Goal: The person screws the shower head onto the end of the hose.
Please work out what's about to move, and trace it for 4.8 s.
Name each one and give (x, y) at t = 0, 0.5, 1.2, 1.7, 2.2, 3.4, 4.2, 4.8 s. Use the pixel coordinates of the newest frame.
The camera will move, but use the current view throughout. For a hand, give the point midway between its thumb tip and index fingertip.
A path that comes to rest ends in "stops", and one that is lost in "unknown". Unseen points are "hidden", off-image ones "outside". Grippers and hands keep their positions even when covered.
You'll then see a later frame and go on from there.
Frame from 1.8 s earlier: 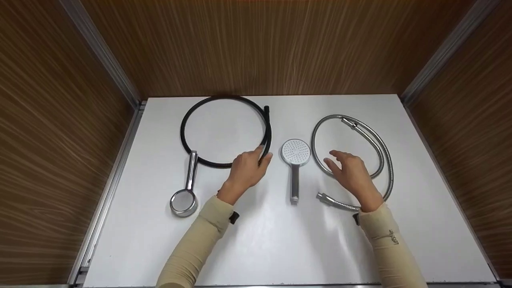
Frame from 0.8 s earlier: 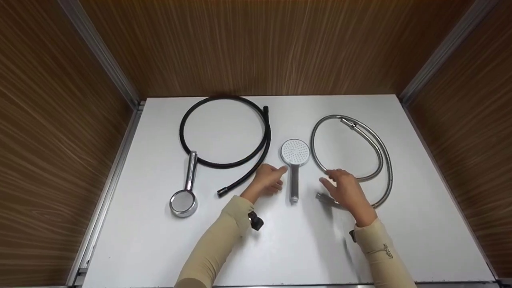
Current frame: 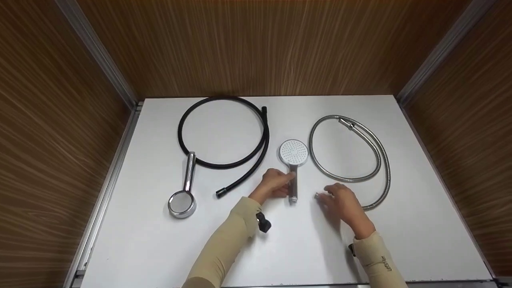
white-faced chrome shower head: (294, 164) (294, 164) (294, 163) (294, 164) (294, 164) (290, 154) (285, 149) (283, 151)
left hand: (295, 175) (301, 177) (305, 180) (305, 180) (308, 182) (311, 170) (308, 163) (307, 163)
right hand: (326, 191) (326, 196) (323, 196) (322, 195) (322, 194) (322, 188) (320, 184) (319, 183)

